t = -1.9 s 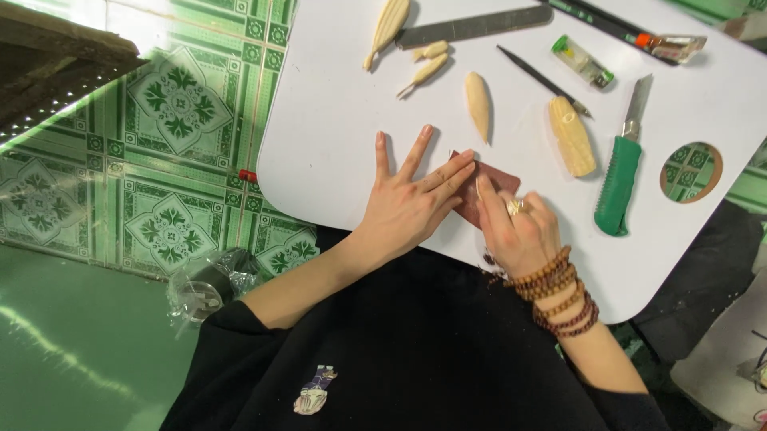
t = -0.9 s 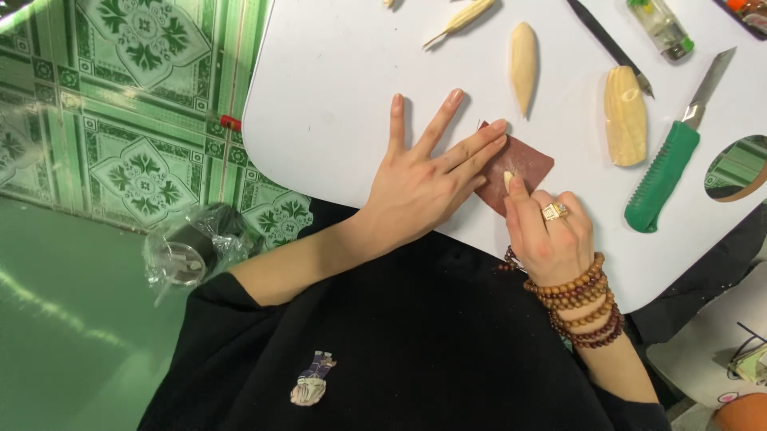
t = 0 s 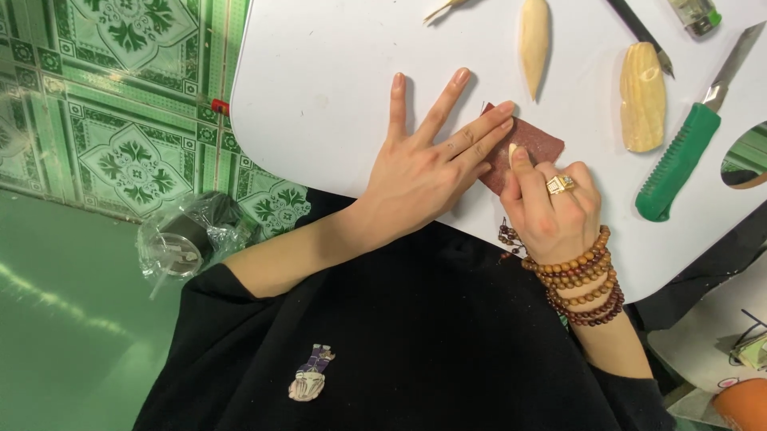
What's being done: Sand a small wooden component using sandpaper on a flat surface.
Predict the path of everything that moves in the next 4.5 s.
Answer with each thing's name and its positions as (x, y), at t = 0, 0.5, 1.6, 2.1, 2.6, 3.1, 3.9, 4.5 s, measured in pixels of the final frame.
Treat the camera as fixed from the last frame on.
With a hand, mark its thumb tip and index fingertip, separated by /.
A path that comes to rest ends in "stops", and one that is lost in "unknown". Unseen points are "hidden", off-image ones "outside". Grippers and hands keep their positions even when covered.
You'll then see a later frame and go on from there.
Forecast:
small pointed pale wooden piece: (513, 152) (536, 185) (526, 155) (528, 168) (523, 162) (528, 147) (580, 197) (571, 193)
right hand: (510, 164)/(518, 149) (544, 199)/(545, 174) (528, 169)/(535, 144) (532, 177)/(533, 154) (535, 170)/(528, 148) (570, 150)/(534, 134) (602, 199)/(577, 175) (593, 196)/(563, 163)

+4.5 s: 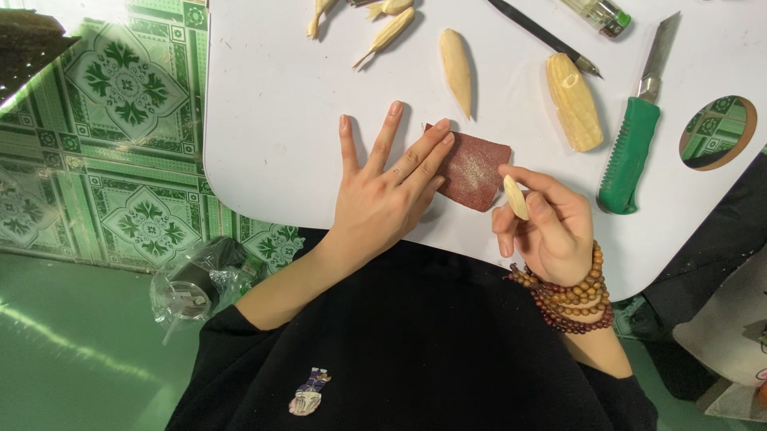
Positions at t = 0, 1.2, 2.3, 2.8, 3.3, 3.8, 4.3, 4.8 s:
small pointed pale wooden piece: (515, 198) (515, 194) (516, 202) (492, 169) (481, 179) (507, 189) (479, 163) (478, 169)
right hand: (532, 198)/(506, 170) (531, 189)/(504, 173) (520, 208)/(496, 204) (496, 172)/(497, 159) (484, 178)/(489, 169) (512, 196)/(498, 178) (484, 173)/(487, 149) (482, 175)/(485, 158)

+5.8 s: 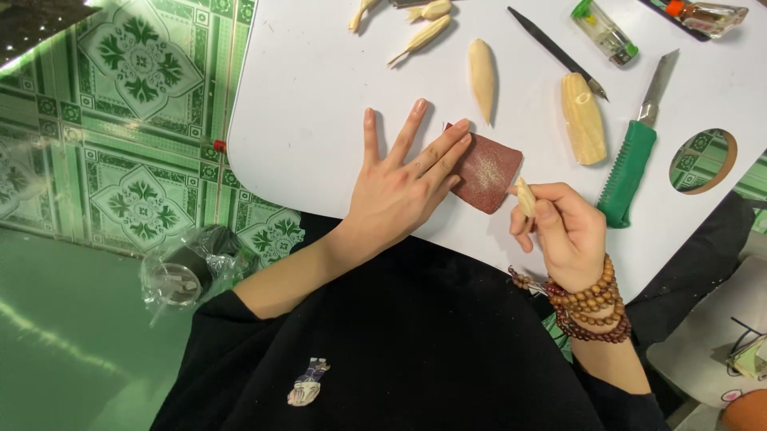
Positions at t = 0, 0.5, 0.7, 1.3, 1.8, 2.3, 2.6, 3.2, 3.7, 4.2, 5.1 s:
small pointed pale wooden piece: (526, 198) (518, 189) (510, 181) (487, 148) (481, 148) (503, 172) (489, 166) (512, 174) (485, 160) (482, 154) (493, 173)
right hand: (540, 203)/(515, 190) (529, 195)/(515, 183) (518, 188)/(513, 172) (487, 158)/(496, 147) (480, 161)/(490, 147) (503, 186)/(514, 166) (490, 170)/(497, 168) (526, 183)/(519, 174) (488, 175)/(494, 158) (486, 169)/(491, 155) (502, 183)/(505, 172)

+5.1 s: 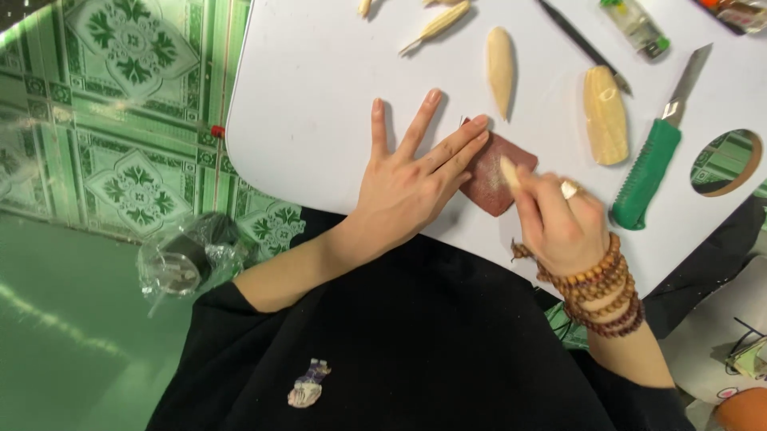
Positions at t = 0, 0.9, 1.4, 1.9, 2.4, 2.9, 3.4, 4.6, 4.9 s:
small pointed pale wooden piece: (509, 172) (491, 155) (500, 155) (497, 161) (522, 189) (537, 195) (528, 183) (488, 156) (511, 181)
right hand: (519, 184)/(522, 172) (496, 167)/(496, 145) (508, 171)/(507, 149) (506, 170)/(503, 149) (536, 196)/(528, 176) (554, 196)/(531, 182) (545, 184)/(526, 169) (490, 168)/(496, 145) (510, 187)/(517, 168)

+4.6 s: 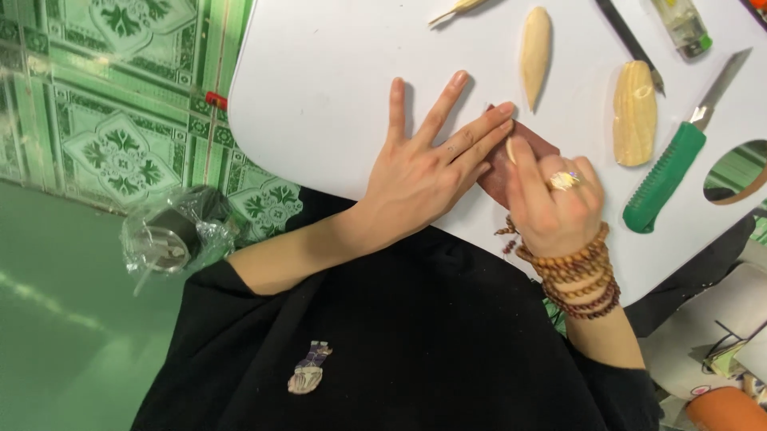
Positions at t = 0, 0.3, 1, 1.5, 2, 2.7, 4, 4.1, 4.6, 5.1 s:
small pointed pale wooden piece: (511, 151) (530, 178) (566, 202) (548, 171) (517, 151) (518, 142) (538, 153) (545, 175) (580, 218) (587, 212)
right hand: (511, 163)/(520, 140) (528, 184)/(537, 165) (582, 204)/(556, 182) (547, 173)/(559, 154) (527, 161)/(526, 137) (538, 147)/(525, 130) (559, 153)/(543, 144) (561, 176)/(549, 167) (602, 223)/(568, 199) (619, 215)/(566, 197)

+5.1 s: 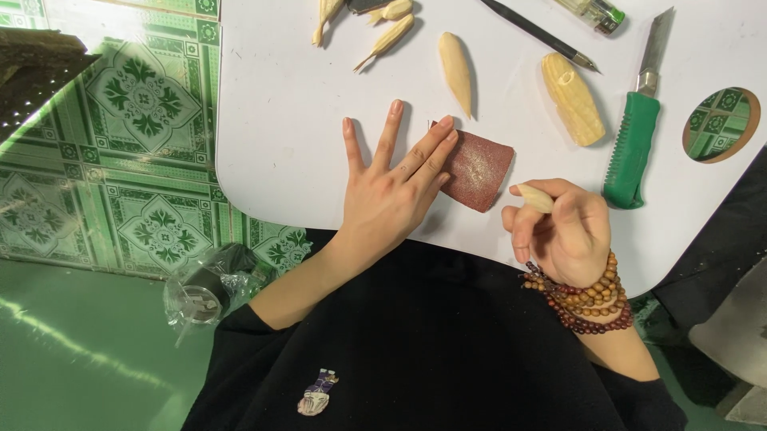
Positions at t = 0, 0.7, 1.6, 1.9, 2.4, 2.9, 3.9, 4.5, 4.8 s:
small pointed pale wooden piece: (537, 199) (518, 183) (488, 159) (476, 153) (485, 162) (465, 152) (462, 143) (465, 144) (492, 158)
right hand: (564, 196)/(516, 189) (536, 181)/(511, 178) (487, 173)/(496, 147) (480, 165)/(480, 148) (488, 169)/(487, 168) (473, 168)/(465, 152) (474, 147)/(466, 144) (484, 149)/(469, 141) (497, 165)/(497, 153)

